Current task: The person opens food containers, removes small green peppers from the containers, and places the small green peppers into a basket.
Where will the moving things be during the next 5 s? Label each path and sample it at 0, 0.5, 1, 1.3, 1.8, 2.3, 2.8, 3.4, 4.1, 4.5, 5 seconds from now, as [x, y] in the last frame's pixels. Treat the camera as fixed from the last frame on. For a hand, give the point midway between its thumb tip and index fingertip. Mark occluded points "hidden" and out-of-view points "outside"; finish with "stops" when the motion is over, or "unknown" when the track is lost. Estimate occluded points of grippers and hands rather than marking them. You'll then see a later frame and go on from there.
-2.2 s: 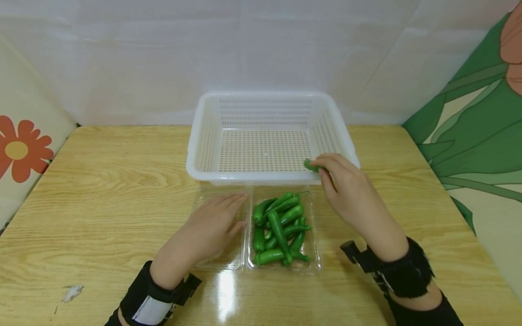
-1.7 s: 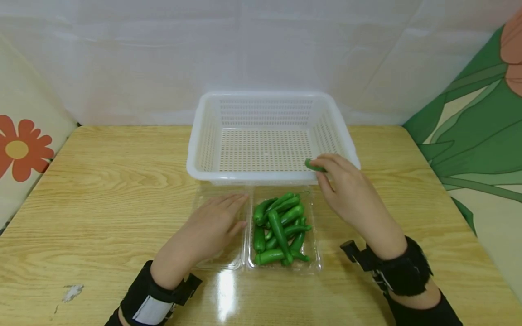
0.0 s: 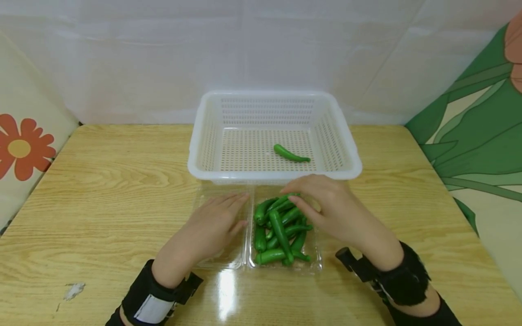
long small green pepper: [280, 235] [280, 235] [280, 235] [280, 235] [280, 235] [281, 235] [282, 236] [283, 239] [283, 239] [285, 240] [288, 241]
right hand: [297, 197] [291, 207] [288, 213] [286, 214] [285, 217] [283, 219] [282, 220] [284, 226] [281, 226] stops

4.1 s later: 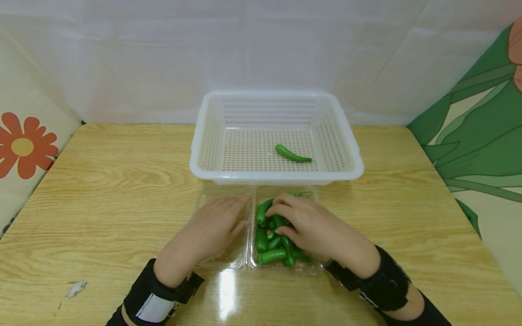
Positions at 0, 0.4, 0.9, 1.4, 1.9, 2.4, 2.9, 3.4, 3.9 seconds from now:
long small green pepper: [285, 239] [286, 240] [290, 242] [291, 230] [290, 223] [292, 219] [292, 219] [282, 216] [281, 206]
right hand: [283, 226] [281, 225] [281, 225] [282, 226] [285, 226] [287, 222] [290, 224] [292, 217] [297, 206]

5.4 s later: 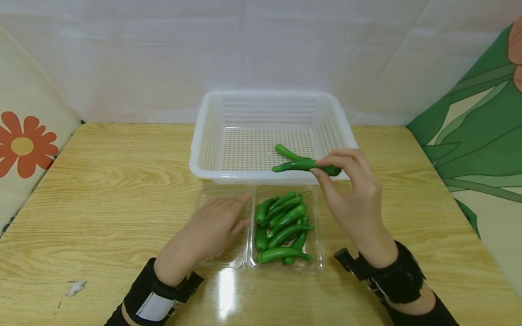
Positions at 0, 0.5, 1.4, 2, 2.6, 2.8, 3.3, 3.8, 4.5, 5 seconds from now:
long small green pepper: [307, 165] [314, 159] [321, 159] [319, 167] [302, 162] stops
right hand: [327, 166] [334, 159] [339, 159] [336, 160] [334, 160] [332, 161] [322, 168] [313, 175] [302, 190] [293, 203]

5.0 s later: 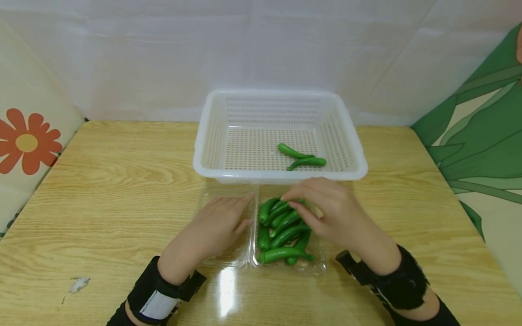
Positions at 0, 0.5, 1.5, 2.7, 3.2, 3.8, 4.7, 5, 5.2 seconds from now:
right hand: [297, 204] [294, 208] [290, 212] [288, 213] [287, 214] [287, 215] [290, 212] stops

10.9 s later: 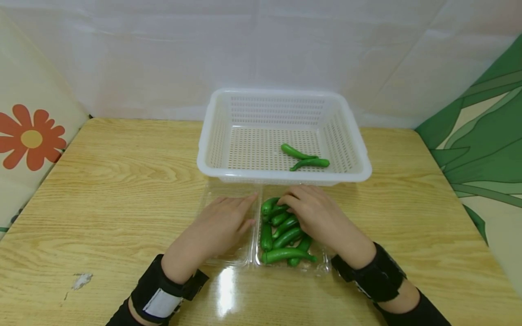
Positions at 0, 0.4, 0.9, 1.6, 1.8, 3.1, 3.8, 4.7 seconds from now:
slender small green pepper: [285, 208] [284, 207] [282, 205] [283, 205] [283, 206] [285, 203] [281, 199] [285, 189]
right hand: [298, 205] [298, 204] [297, 203] [295, 204] [295, 205] [299, 202] [295, 200] [303, 190]

